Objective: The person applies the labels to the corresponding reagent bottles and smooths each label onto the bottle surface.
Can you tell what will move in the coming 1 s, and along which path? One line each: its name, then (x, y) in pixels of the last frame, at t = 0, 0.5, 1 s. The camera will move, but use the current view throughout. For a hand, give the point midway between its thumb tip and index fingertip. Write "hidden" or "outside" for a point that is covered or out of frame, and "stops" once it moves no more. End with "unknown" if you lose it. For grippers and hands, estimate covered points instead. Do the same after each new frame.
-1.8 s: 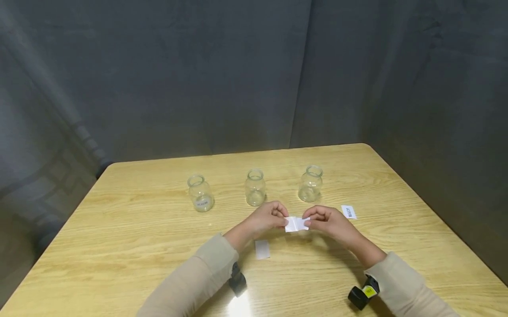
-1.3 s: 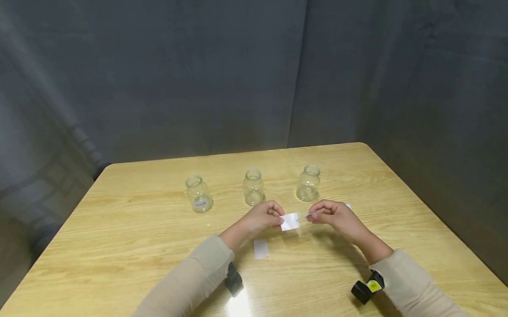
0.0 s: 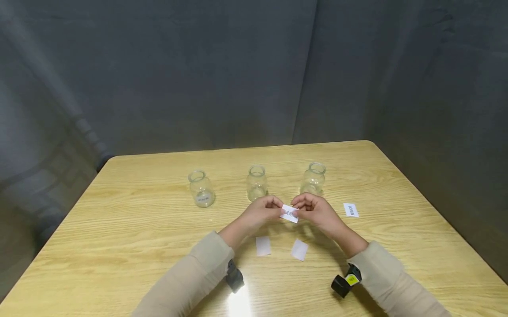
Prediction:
white printed label: (290, 213) (281, 207) (269, 204)
left hand: (288, 212) (277, 207) (267, 205)
right hand: (296, 210) (288, 205) (280, 204)

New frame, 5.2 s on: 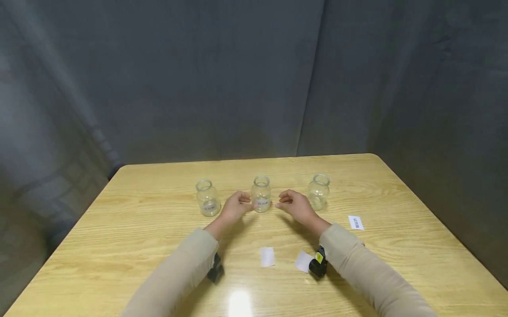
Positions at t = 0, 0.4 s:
right hand: (281, 202) (293, 206)

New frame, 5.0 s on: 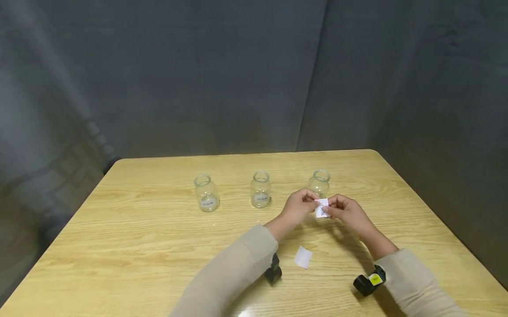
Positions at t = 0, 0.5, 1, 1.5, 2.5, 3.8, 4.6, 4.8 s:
white printed label: (322, 208) (319, 205) (316, 210) (312, 215) (309, 218) (302, 217) stops
left hand: (324, 204) (317, 202) (311, 210) (306, 213) (302, 216) (300, 214) (303, 219) (302, 219)
right hand: (329, 209) (325, 203) (318, 205) (314, 210) (311, 213) (309, 215) (299, 218) (301, 217)

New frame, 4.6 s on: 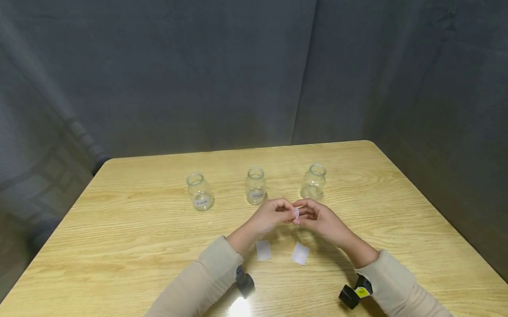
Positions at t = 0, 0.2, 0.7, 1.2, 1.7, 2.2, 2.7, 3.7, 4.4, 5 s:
white printed label: (297, 214) (298, 218) (298, 219) (295, 225) (296, 223) (307, 221) (306, 219) (311, 213) (314, 205) (317, 198)
white label backing paper: hidden hidden (293, 219) (286, 222) (284, 223) (288, 220) (288, 236) stops
left hand: (300, 216) (298, 216) (294, 217) (284, 221) (283, 222) (285, 220) (289, 221) (307, 211) (311, 204) (314, 200)
right hand: (296, 215) (297, 215) (301, 218) (300, 226) (302, 223) (312, 216) (310, 215) (313, 209) (325, 203) (328, 197)

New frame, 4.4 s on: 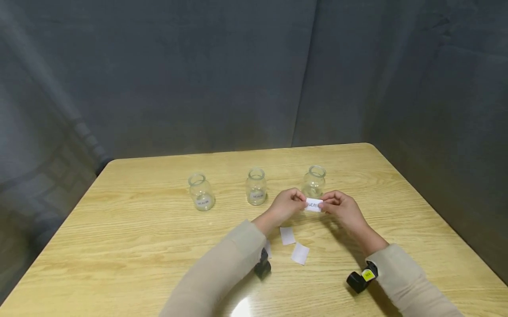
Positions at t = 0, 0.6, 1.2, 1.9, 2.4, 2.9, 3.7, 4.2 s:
white printed label: (314, 205) (316, 199) (316, 196) (315, 193) stops
left hand: (311, 205) (314, 201) (314, 197) (313, 196) (313, 195) (311, 194) (310, 189) (305, 188)
right hand: (325, 204) (327, 197) (327, 195) (327, 194) (327, 193) (327, 192) (324, 189) (327, 194)

